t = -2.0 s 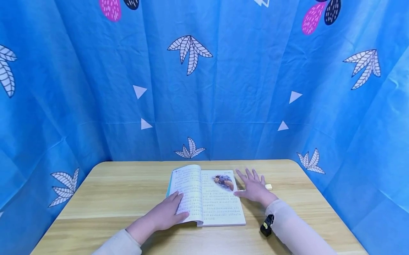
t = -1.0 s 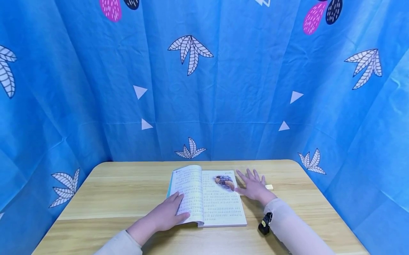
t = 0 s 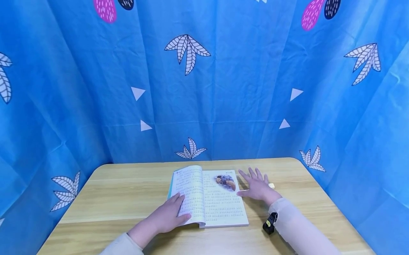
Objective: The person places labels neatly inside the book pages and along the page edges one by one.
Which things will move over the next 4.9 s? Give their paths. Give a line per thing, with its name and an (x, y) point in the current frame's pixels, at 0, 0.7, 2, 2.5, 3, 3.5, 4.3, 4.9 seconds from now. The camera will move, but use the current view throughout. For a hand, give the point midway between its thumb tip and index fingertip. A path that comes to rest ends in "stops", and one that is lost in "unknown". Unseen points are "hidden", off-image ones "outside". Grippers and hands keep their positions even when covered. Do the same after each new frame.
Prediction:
right hand: (236, 182) (237, 181) (248, 181) (252, 183) (257, 184) stops

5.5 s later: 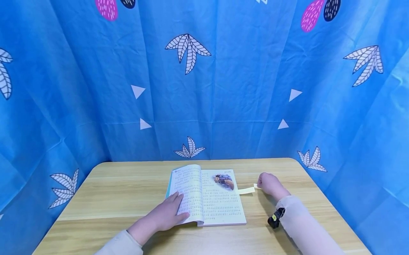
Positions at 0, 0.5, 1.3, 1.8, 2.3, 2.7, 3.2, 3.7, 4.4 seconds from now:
pale yellow sticky label: (257, 186) (257, 185) (257, 184) (257, 182) (257, 183) (256, 184) (252, 187) (249, 190) (248, 195)
right hand: (257, 186) (257, 185) (257, 184) (257, 181) (256, 182) (254, 183) (251, 186) (248, 190) (246, 194)

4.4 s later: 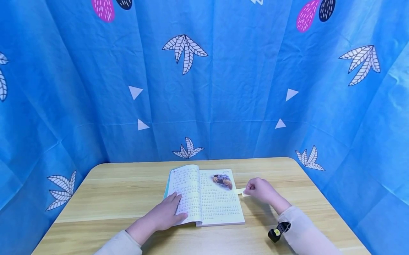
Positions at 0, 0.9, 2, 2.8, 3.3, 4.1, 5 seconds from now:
pale yellow sticky label: (246, 194) (243, 199) (242, 203) stops
right hand: (244, 194) (240, 199) (239, 203) (239, 203) (239, 203) (237, 202) (234, 190)

